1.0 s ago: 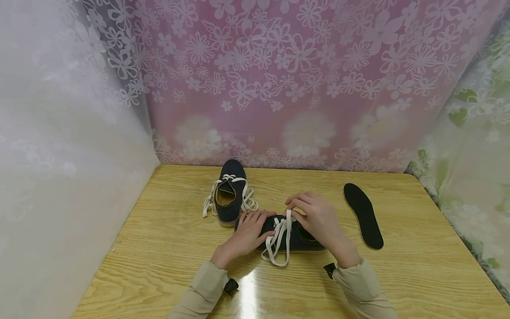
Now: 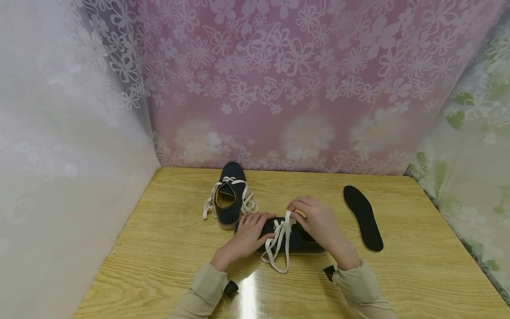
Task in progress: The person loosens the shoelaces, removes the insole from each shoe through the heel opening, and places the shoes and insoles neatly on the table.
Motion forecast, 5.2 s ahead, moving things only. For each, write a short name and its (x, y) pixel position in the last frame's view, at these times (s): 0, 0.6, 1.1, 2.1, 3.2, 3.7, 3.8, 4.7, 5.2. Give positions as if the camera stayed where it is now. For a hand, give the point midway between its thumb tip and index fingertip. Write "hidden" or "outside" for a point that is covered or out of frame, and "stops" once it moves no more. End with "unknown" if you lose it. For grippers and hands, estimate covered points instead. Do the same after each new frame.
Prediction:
right hand: (293, 213) (289, 220) (290, 216) (293, 217) (295, 207) (310, 190) (310, 190) (302, 201) (298, 209)

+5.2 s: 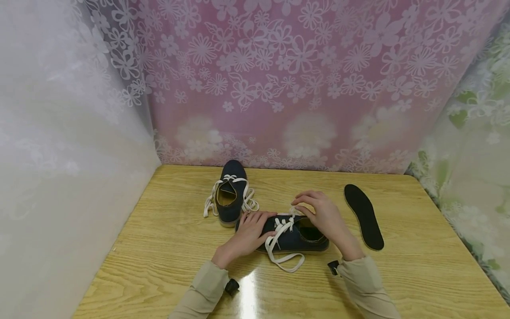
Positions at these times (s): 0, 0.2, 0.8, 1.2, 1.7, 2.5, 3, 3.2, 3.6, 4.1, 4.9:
right hand: (300, 208) (297, 214) (299, 219) (297, 215) (297, 218) (297, 216) (302, 207) (302, 204) (300, 207) (299, 219) (301, 216)

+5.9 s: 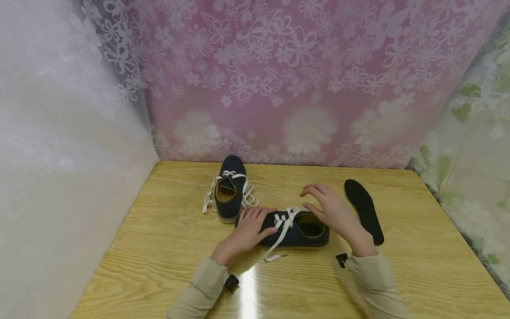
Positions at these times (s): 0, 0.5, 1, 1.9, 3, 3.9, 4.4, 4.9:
right hand: (307, 201) (298, 216) (307, 199) (296, 217) (298, 208) (298, 209) (300, 203) unknown

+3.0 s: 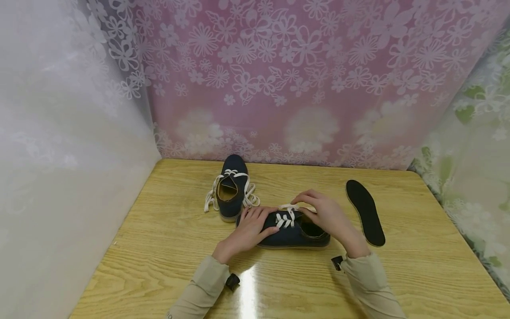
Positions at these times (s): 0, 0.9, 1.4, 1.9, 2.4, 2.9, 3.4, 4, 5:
white shoelace: (288, 216) (288, 217) (288, 217) (289, 221) (289, 224) (288, 225) stops

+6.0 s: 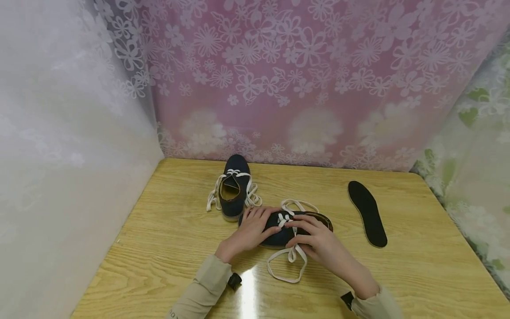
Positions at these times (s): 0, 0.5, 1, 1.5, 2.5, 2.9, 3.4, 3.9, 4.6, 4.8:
black insole: hidden hidden hidden hidden hidden (313, 227) (321, 224) (317, 227) (321, 225) (325, 225)
right hand: (297, 245) (312, 222) (319, 222) (319, 223) (313, 223) (311, 220) (329, 213) (315, 222) (325, 219) (334, 218)

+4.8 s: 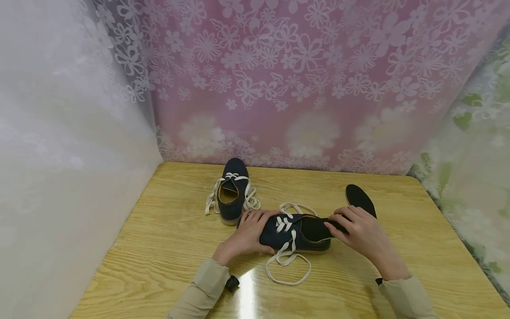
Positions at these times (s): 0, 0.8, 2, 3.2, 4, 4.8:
black insole: (323, 228) (323, 228) (327, 227) (351, 228) (357, 209) (344, 209)
right hand: (331, 221) (315, 227) (320, 236) (347, 233) (348, 212) (337, 207)

